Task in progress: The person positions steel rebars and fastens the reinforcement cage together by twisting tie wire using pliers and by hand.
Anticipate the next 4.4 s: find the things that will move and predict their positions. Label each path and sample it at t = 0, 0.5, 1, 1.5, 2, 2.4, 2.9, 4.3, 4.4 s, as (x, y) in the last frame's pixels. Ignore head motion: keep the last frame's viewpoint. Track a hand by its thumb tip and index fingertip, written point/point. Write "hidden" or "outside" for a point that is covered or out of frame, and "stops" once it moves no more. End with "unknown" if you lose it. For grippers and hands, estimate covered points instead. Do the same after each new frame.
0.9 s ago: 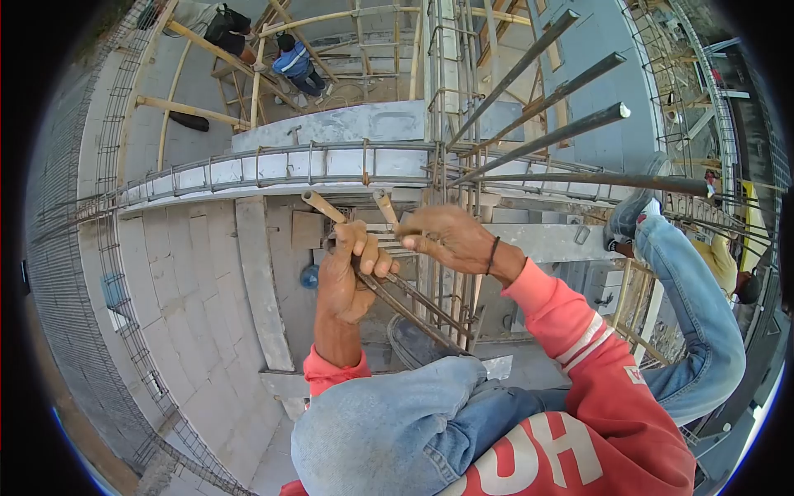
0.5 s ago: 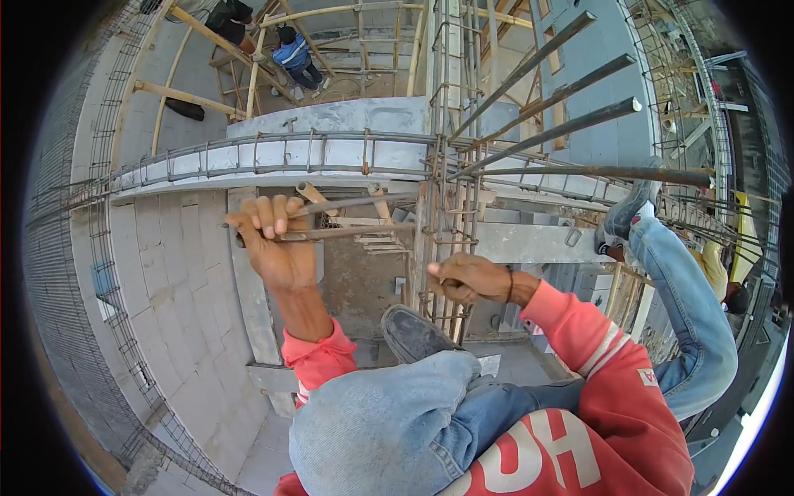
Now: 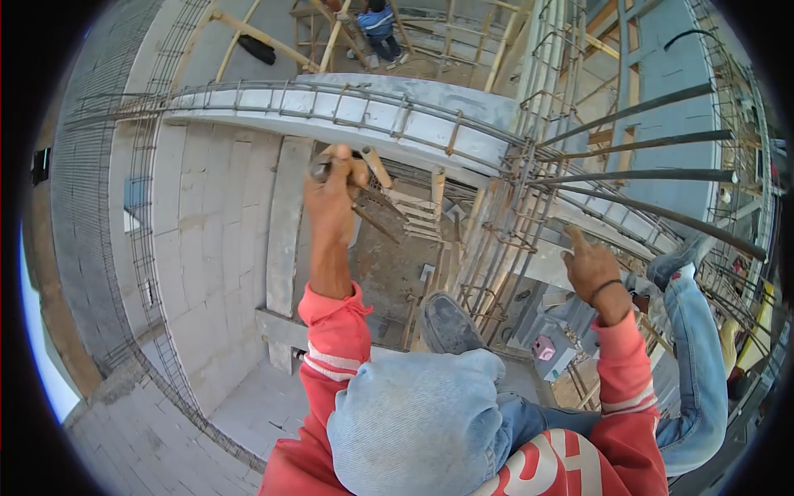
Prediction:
long-handled steel pliers: (352, 198) (423, 217) (396, 195) (412, 117) (420, 148) stops
thin tie wire: (564, 231) (449, 211) (506, 204) (487, 230) (502, 207) (481, 209) (534, 228) (542, 213) (544, 212)
left hand: (337, 147)/(347, 163) (428, 177)/(432, 183) (401, 163)/(401, 173) (434, 90)/(413, 102) (471, 184)/(467, 178) (441, 163)/(454, 162) (472, 173)/(480, 168) (517, 197)/(508, 194) (521, 197)/(511, 194)
right hand: (566, 250)/(570, 230) (453, 219)/(454, 213) (514, 207)/(510, 209) (502, 234)/(495, 232) (520, 218)/(508, 216) (518, 230)/(506, 225) (569, 262)/(557, 268) (569, 230)/(567, 225) (570, 224)/(568, 219)

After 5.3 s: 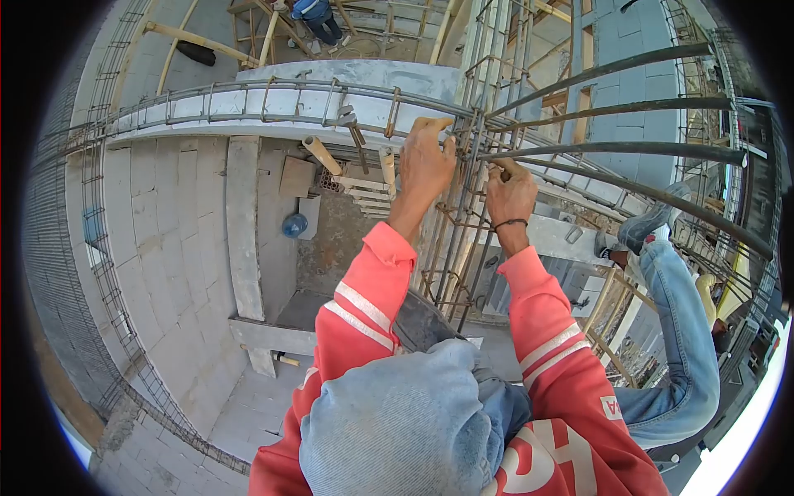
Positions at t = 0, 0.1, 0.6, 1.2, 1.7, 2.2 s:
left hand: (450, 134)/(447, 123) (452, 133)/(452, 122) (466, 144)/(468, 140) (468, 148)/(463, 125) (470, 141)/(464, 135) (472, 156)/(469, 152)

